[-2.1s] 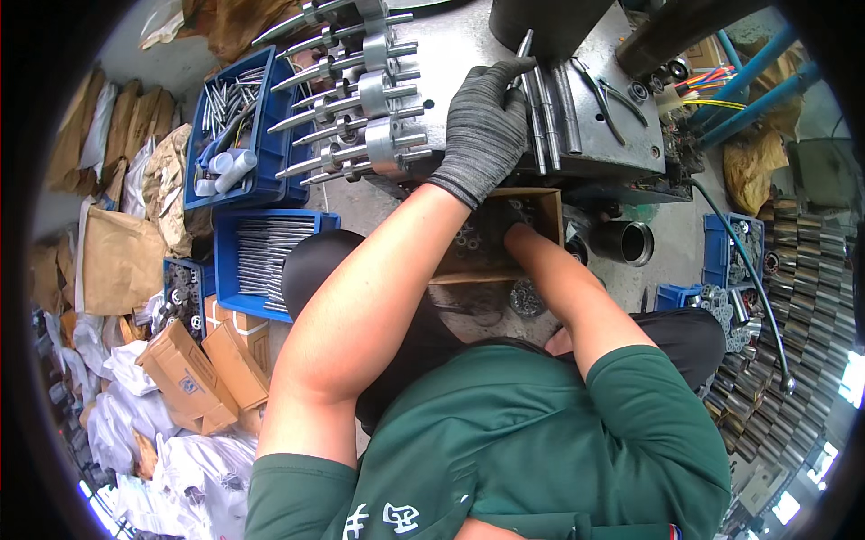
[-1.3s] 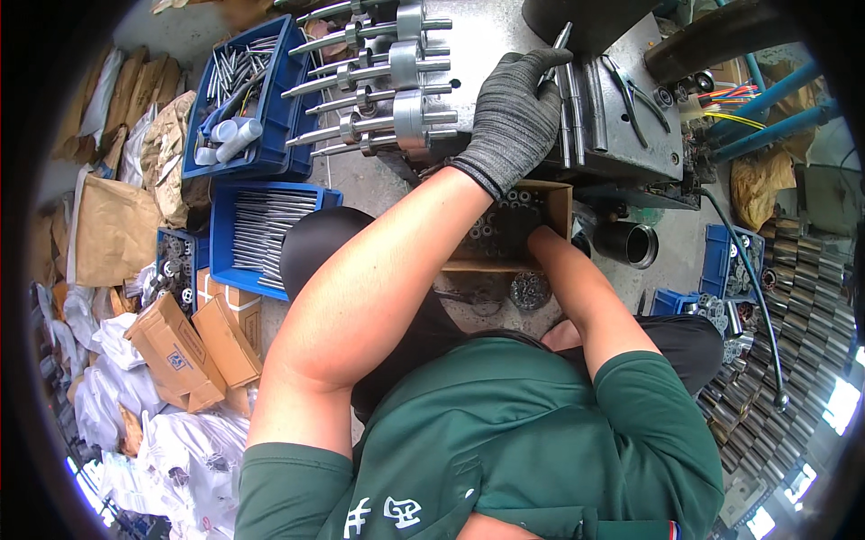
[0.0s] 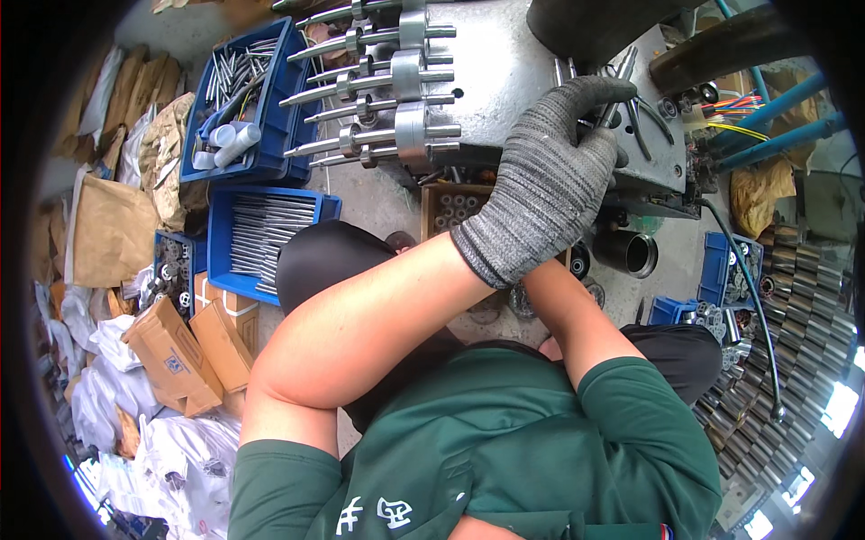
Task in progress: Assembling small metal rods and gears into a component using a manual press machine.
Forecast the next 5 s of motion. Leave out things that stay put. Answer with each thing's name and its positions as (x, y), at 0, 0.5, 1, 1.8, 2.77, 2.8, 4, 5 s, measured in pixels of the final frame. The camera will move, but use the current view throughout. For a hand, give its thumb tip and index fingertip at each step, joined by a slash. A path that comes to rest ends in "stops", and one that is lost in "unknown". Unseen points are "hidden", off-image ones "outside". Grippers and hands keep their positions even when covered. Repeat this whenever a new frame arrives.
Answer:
steel shaft: (612, 100) (609, 96) (604, 102) (594, 122) (622, 142) (624, 143) (654, 181) (535, 80)
small metal ring: hidden hidden hidden hidden (686, 145) (690, 145) (699, 166) hidden
left hand: (607, 137)/(627, 101) (604, 132)/(624, 92) (594, 138)/(609, 93) (598, 129)/(597, 100) (607, 157)/(618, 163) (607, 159)/(619, 166) (638, 206)/(638, 197) (548, 83)/(538, 60)
right hand: (489, 270)/(484, 256) (478, 289)/(471, 275) (479, 287)/(471, 274) (596, 268)/(586, 251) (679, 157)/(686, 135) (685, 154)/(689, 133) (719, 175)/(692, 140) (709, 318)/(709, 308)

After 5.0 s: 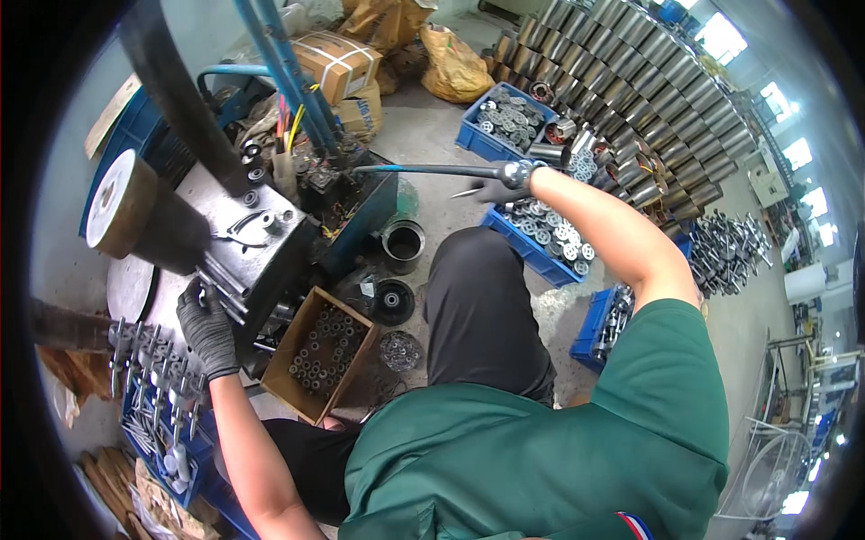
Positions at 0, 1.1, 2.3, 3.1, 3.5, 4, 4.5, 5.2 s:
steel shaft: (205, 292) hidden hidden hidden (299, 292) (307, 294) (291, 281) (215, 301)
round slotted metal gear: hidden hidden hidden (304, 265) (192, 270) (119, 174) (115, 178) (110, 189)
dark steel pressing sleeve: (226, 275) (226, 275) (226, 275) (226, 275) (226, 275) (226, 275) (226, 274) (162, 284)
blue press lever with ball knob: (439, 169) (439, 169) (439, 169) (439, 169) (439, 169) (439, 169) (439, 169) (420, 168)
small metal ring: hidden hidden hidden hidden (298, 291) (291, 285) (272, 271) (131, 237)
left hand: (208, 287)/(197, 280) (188, 298)/(175, 297) (192, 287)/(180, 284) (336, 311)/(332, 288) (324, 305)/(319, 288) (316, 291)/(321, 286) (292, 275)/(297, 269) (233, 297)/(193, 276)
right hand: (476, 198)/(474, 191) (519, 186)/(519, 183) (536, 207)/(550, 202) (328, 292)/(291, 249) (208, 291)/(190, 233) (126, 180)/(133, 138) (118, 183)/(125, 145) (477, 179)/(471, 171)

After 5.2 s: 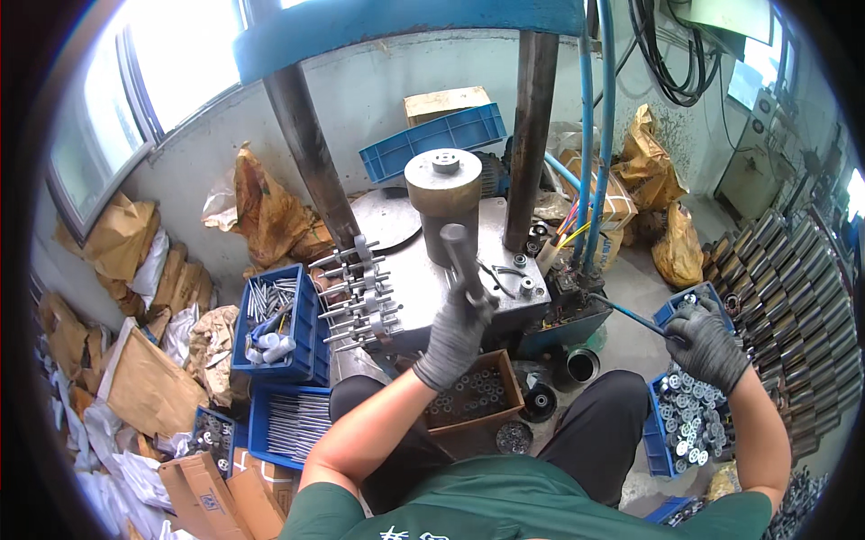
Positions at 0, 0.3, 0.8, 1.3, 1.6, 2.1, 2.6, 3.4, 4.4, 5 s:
steel shaft: (476, 300) (430, 154) (428, 133) (434, 135) (436, 136) (431, 132) (432, 125) (430, 126) (435, 128) (439, 131)
dark steel pressing sleeve: (461, 259) (356, 117) (391, 78) (420, 72) (422, 71) (417, 71) (420, 70) (423, 72) (430, 87) (434, 84)
blue press lever with ball knob: (641, 320) (647, 295) (635, 266) (638, 286) (641, 318) (641, 317) (640, 317) (627, 342) (629, 340) (637, 270)
small metal ring: (447, 210) (416, 145) (419, 118) (430, 116) (433, 116) (429, 118) (430, 113) (428, 112) (434, 115) (438, 122)
left hand: (489, 309)/(476, 274) (439, 151)/(416, 130) (432, 127)/(423, 111) (442, 129)/(433, 111) (443, 129)/(433, 112) (440, 132)/(425, 104) (442, 127)/(425, 101) (439, 130)/(422, 108) (445, 127)/(441, 125) (449, 130)/(444, 129)
right hand: (672, 345)/(671, 338) (675, 259)/(677, 229) (641, 197)/(653, 193) (661, 245)/(664, 238) (674, 333)/(671, 317) (672, 338)/(667, 321) (672, 340)/(667, 320) (643, 404)/(652, 405) (647, 398)/(656, 400) (672, 198)/(670, 179)

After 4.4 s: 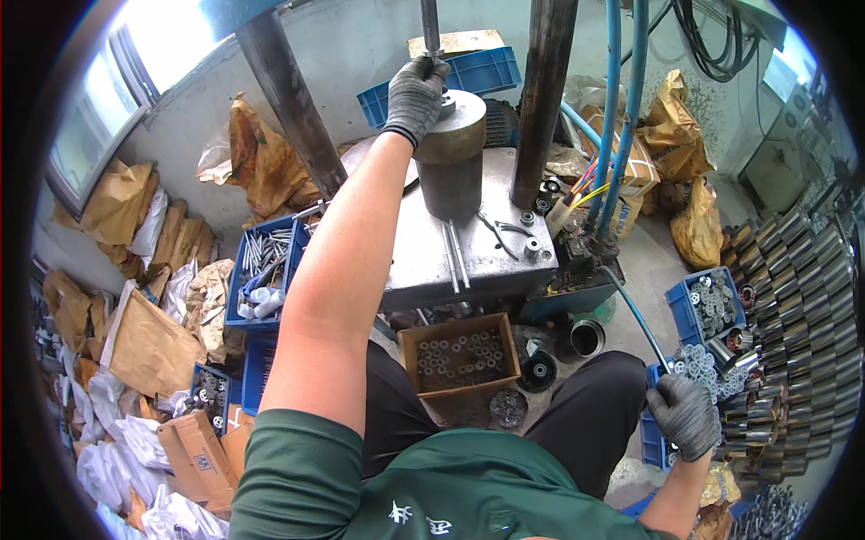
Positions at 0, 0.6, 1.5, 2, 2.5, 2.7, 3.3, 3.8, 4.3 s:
dark steel pressing sleeve: (431, 24) (437, 21) (397, 15) (397, 19) (428, 45) (428, 48) (435, 49) stops
blue press lever with ball knob: (641, 321) (658, 245) (644, 313) (644, 321) (645, 322) (644, 317) (646, 317) (647, 311) (663, 238)
left hand: (446, 66)/(443, 64) (450, 70)/(447, 69) (427, 68)/(428, 77) (425, 66)/(426, 69) (428, 58)/(433, 64) (428, 58)/(437, 65) (431, 64)/(442, 68) (435, 66)/(443, 72) (441, 68)/(447, 69)
right hand: (652, 394)/(661, 397) (708, 170)/(708, 147) (662, 376)/(657, 364) (655, 384)/(651, 374) (660, 401)/(656, 394) (660, 398)/(659, 391) (664, 382)/(659, 369) (670, 382)/(664, 368) (707, 153)/(708, 138)

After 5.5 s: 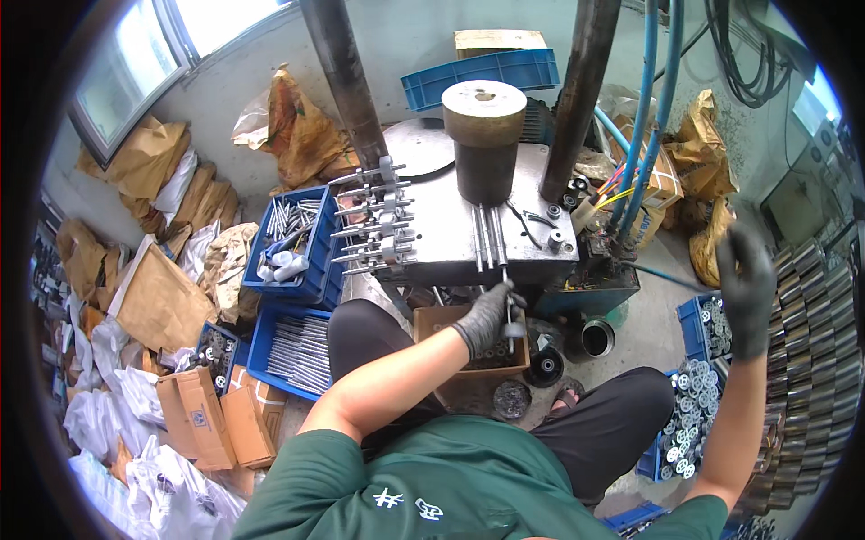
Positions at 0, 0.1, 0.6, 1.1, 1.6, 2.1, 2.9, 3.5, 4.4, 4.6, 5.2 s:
steel shaft: (508, 308) (511, 330) (370, 189) stops
steel shaft: (477, 240) (477, 240) (477, 240) (477, 240) (476, 242) (534, 284) (546, 295) (529, 290) hidden hidden hidden
round slotted metal gear: (514, 329) (506, 357) (397, 189) (390, 184) stops
blue press lever with ball knob: (672, 278) (675, 311) stops
left hand: (510, 281)/(521, 302) (525, 306)/(529, 324) (356, 180)/(361, 183) (446, 225)/(451, 217) (478, 262)/(471, 246) (531, 308)/(541, 294) (537, 319)/(547, 305) (526, 317)/(534, 301) (460, 223)/(453, 214) (451, 226)/(444, 217) (448, 226)/(450, 216)
right hand: (723, 243)/(730, 231) (704, 316)/(715, 292) (594, 308)/(594, 295) (573, 245)/(575, 224) (563, 246)/(563, 236) (565, 236)/(561, 222) (560, 251)/(549, 249) (550, 258)/(538, 253) (705, 399)/(706, 392) (701, 386)/(701, 385) (684, 384)/(692, 378)

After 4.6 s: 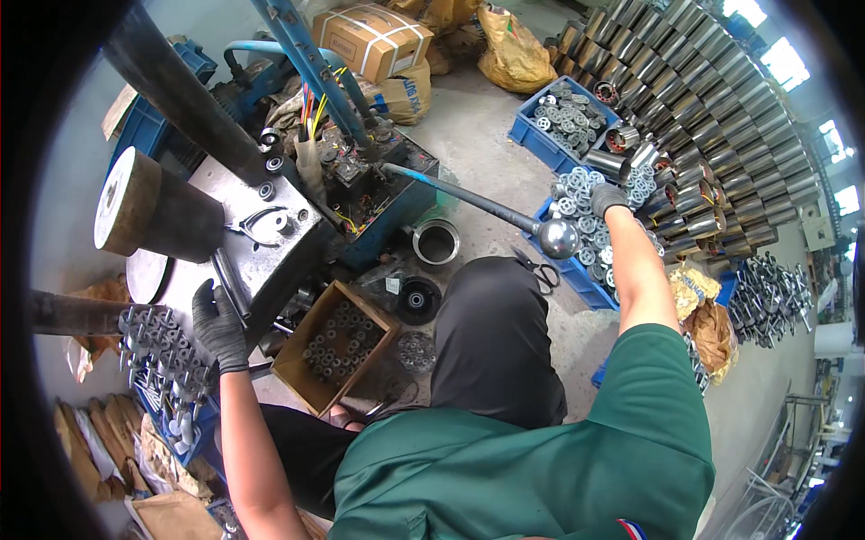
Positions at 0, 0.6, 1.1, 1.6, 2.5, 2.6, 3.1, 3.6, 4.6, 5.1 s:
steel shaft: hidden hidden hidden hidden (337, 295) (327, 301) (313, 309) (309, 281) (308, 278) hidden
round slotted metal gear: hidden hidden hidden hidden (257, 276) (256, 269) (271, 240) (142, 207) (116, 181) (116, 181)
dark steel pressing sleeve: (235, 278) (235, 278) (235, 278) (235, 278) (235, 278) (235, 278) (235, 278) (239, 271) (238, 252) (113, 276)
blue press lever with ball knob: (468, 196) (468, 196) (468, 196) (468, 196) (468, 196) (468, 196) (468, 196) (468, 196) (468, 196) (444, 175)
small metal ring: hidden hidden hidden hidden (334, 295) (324, 302) (303, 305) (287, 272) (289, 268) hidden
left hand: (219, 289)/(211, 284) (217, 291)/(212, 279) (218, 289)/(212, 278) (262, 328)/(259, 315) (354, 325)/(354, 305) (354, 328)/(356, 314) (338, 325)/(340, 316) (308, 285)/(315, 277) (313, 285)/(313, 274) (165, 274)/(130, 254)
right hand: (596, 197)/(594, 195) (576, 205)/(580, 193) (580, 199)/(598, 192) (540, 227)/(554, 216) (269, 292)/(261, 254) (265, 285)/(258, 236) (285, 252)/(280, 200) (165, 210)/(154, 165) (268, 141)/(253, 144) (482, 190)/(453, 176)

